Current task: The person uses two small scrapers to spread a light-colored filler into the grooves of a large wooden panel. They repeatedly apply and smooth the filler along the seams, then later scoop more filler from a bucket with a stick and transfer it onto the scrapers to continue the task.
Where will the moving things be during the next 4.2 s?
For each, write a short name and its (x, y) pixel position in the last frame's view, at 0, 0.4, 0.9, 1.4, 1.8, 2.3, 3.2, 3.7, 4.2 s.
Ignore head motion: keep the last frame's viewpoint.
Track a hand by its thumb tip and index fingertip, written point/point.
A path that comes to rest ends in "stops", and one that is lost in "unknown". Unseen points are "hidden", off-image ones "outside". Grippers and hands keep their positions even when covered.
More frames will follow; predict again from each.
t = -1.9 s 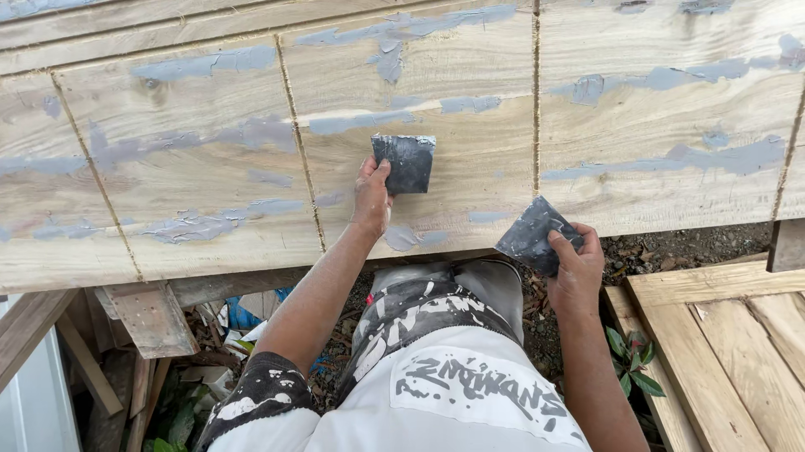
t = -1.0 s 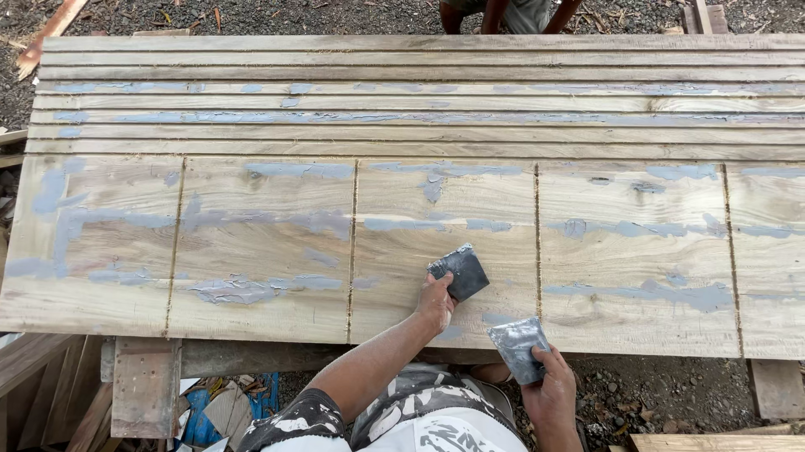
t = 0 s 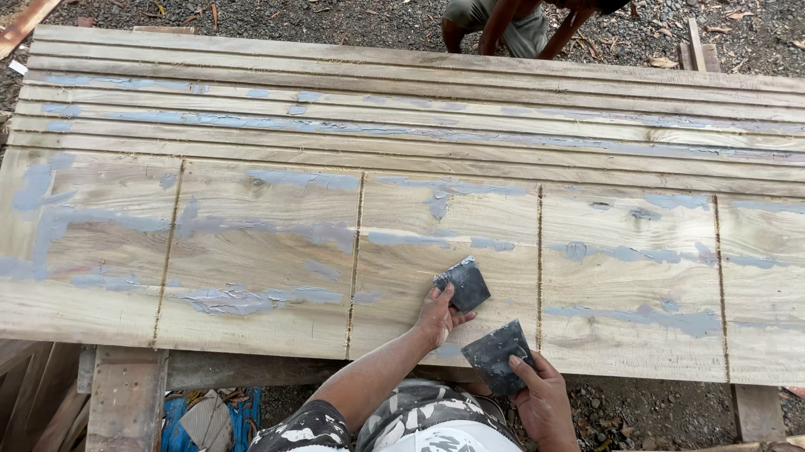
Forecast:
dark wide scraper blade with filler smears: (499, 358) (497, 356) (518, 355) (532, 347) (501, 321) (468, 301) (472, 294) (466, 305) (465, 298)
left hand: (452, 280)/(454, 280) (456, 282)/(460, 281) (461, 289)/(466, 292) (466, 318)/(462, 319) (466, 347)/(464, 310) (455, 357)/(448, 360) (468, 349)/(452, 345) (460, 353)/(445, 357) (462, 354)/(447, 356)
right hand: (517, 357)/(513, 349) (514, 354)/(510, 347) (537, 345)/(533, 336) (546, 344)/(538, 340) (509, 340)/(504, 321) (459, 333)/(457, 309) (467, 333)/(457, 302) (458, 329)/(453, 308) (456, 322)/(450, 301)

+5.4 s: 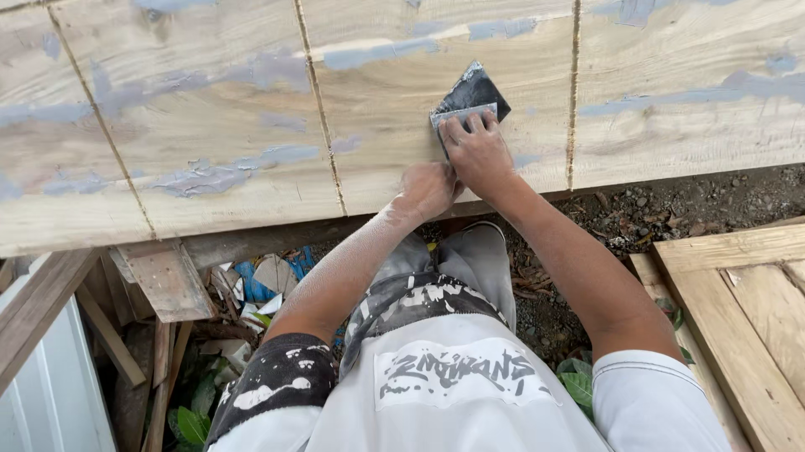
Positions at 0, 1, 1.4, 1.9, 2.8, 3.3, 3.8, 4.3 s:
dark tapered scraper blade: (472, 93) (481, 104) (468, 113) (477, 120) (481, 119) (475, 125) stops
dark wide scraper blade with filler smears: (464, 119) (470, 122) (487, 128) (469, 141) (456, 132) (454, 104) (475, 220) (440, 249)
left hand: (466, 190)/(448, 195) (449, 188)/(451, 133) (457, 193)/(464, 146) (459, 215)/(470, 169) (456, 196)/(468, 158) (463, 226)/(463, 154) (447, 205)/(457, 162) (390, 242)/(388, 250)
right hand: (451, 165)/(441, 132) (464, 139)/(459, 116) (486, 147)/(484, 126) (460, 159)/(464, 128) (435, 162)/(449, 123) (458, 122)/(455, 81) (472, 216)/(479, 207) (436, 243)/(441, 230)

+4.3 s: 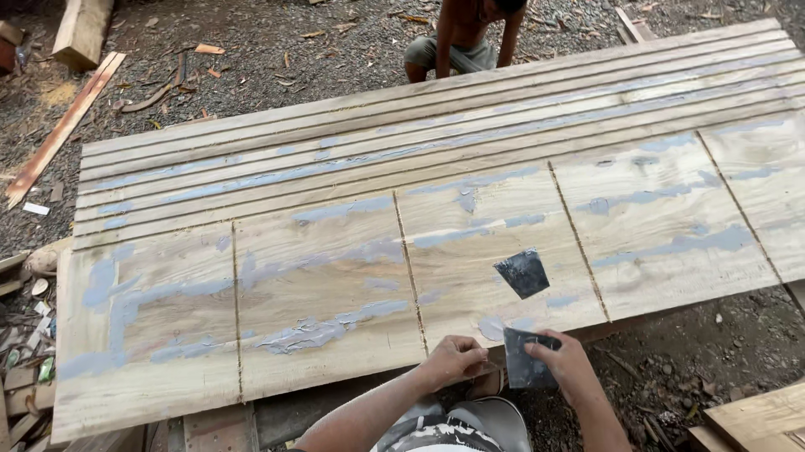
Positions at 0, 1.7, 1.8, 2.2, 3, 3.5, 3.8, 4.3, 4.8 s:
dark wide scraper blade with filler smears: (530, 358) (510, 267) (515, 273) (510, 275) (598, 265) (560, 270) (557, 259) (551, 251) (553, 266)
right hand: (527, 350)/(525, 343) (522, 257)/(522, 254) (522, 258)/(523, 255) (519, 263)/(518, 259) (601, 262)/(597, 252) (559, 287)/(549, 269) (548, 276)/(544, 259) (543, 270)/(539, 254) (543, 272)/(539, 257)

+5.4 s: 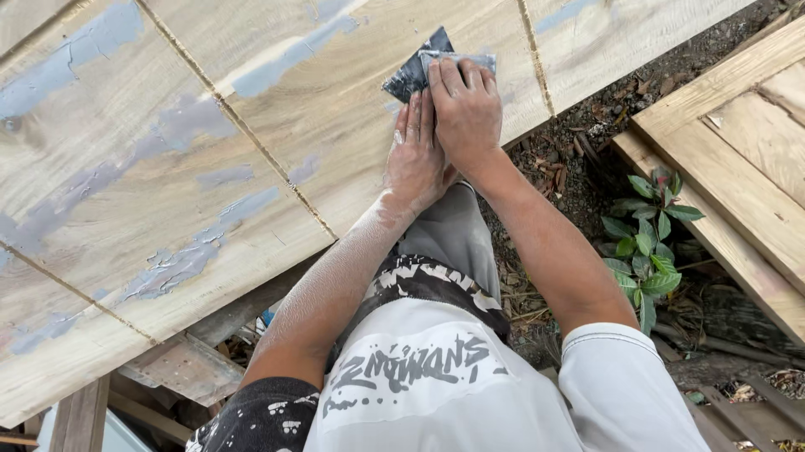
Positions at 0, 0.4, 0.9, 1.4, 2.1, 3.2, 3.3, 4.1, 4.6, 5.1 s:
dark tapered scraper blade: (416, 69) (418, 72) (417, 72) (417, 73) (425, 74) (415, 74) (427, 72) (408, 80) (421, 65) (434, 51)
dark wide scraper blade with filler smears: (458, 65) (451, 80) (457, 69) (466, 50) (482, 72) (456, 56) (468, 73) (432, 69) (421, 79) (427, 72)
left hand: (461, 167)/(438, 108) (458, 157)/(447, 103) (459, 165)/(443, 107) (455, 161)/(432, 101) (458, 171)/(449, 122) (460, 173)/(452, 124) (460, 169)/(452, 121) (462, 171)/(449, 129) (464, 174)/(449, 148) (464, 168)/(458, 139)
right hand: (436, 100)/(438, 69) (427, 90)/(428, 61) (435, 89)/(438, 56) (450, 74)/(447, 47) (464, 95)/(459, 70) (458, 96)/(447, 77) (455, 93)/(443, 73) (434, 102)/(431, 87) (423, 115)/(412, 93) (423, 108)/(414, 84)

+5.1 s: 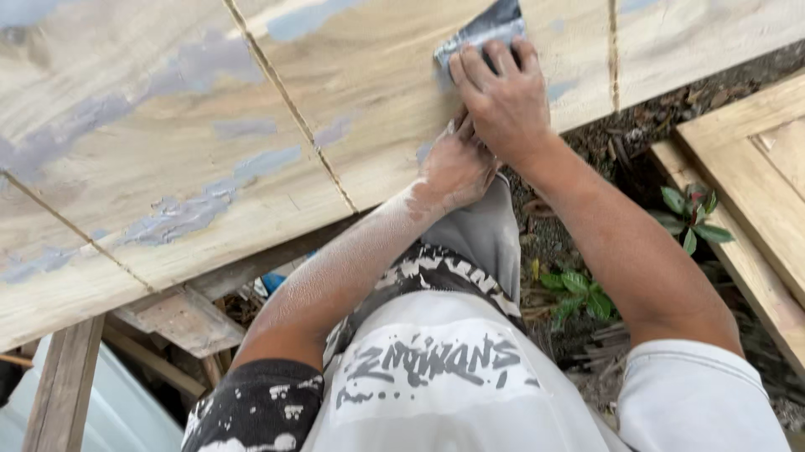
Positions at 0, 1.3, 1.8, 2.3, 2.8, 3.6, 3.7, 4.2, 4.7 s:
dark tapered scraper blade: (488, 21) (474, 41) (474, 41) (474, 41) (474, 41) (501, 50) (502, 57) (507, 3) (501, 0)
dark wide scraper blade with filler smears: (479, 45) (626, 236) (548, 119) (510, 86) (584, 181) (555, 128) (547, 121) (575, 82) (520, 33)
left hand: (499, 160)/(497, 126) (556, 181)/(555, 174) (614, 103)/(601, 110) (614, 102)/(608, 105) (606, 118)/(598, 122) (472, 89)/(521, 1) (471, 89)/(542, 6) (495, 57)/outside (449, 50)/outside
right hand: (467, 86)/(461, 57) (646, 236)/(645, 231) (547, 124)/(541, 127) (508, 91)/(510, 93) (590, 186)/(580, 167) (549, 157)/(548, 123) (539, 152)/(536, 115) (553, 115)/(551, 79) (489, 73)/(489, 37)

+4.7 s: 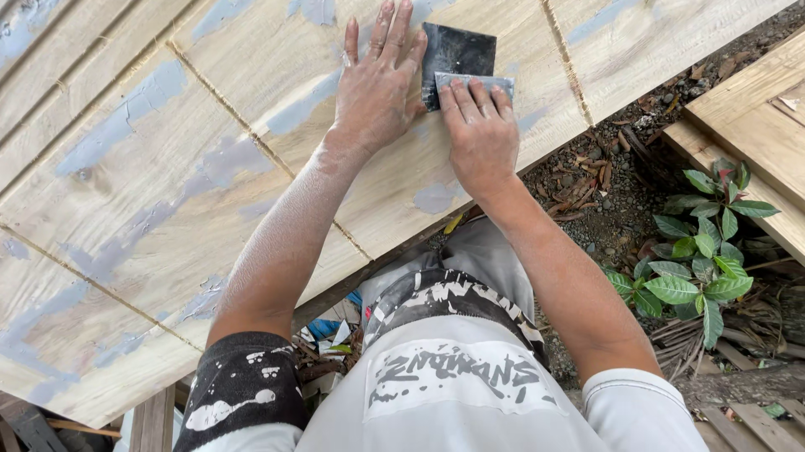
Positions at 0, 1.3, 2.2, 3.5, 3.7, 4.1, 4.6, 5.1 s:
dark tapered scraper blade: (457, 58) (453, 74) (462, 202) (469, 61) (464, 66) (478, 43) (475, 54) (476, 50)
dark wide scraper blade with filler smears: (474, 88) (574, 169) (610, 176) (487, 82) (481, 82) (485, 65) (471, 84) (471, 84)
left hand: (419, 110)/(421, 34) (432, 91)/(436, 22) (453, 238)/(461, 245) (483, 159)/(461, 122) (481, 160)/(457, 125) (477, 159)/(463, 159) (473, 173)/(458, 183) (478, 171)/(458, 175)
right hand: (455, 126)/(448, 97) (602, 161)/(612, 142) (628, 184)/(650, 172) (491, 128)/(474, 106) (483, 128)/(466, 106) (472, 123)/(461, 100) (462, 134)/(455, 109) (458, 126)/(449, 103)

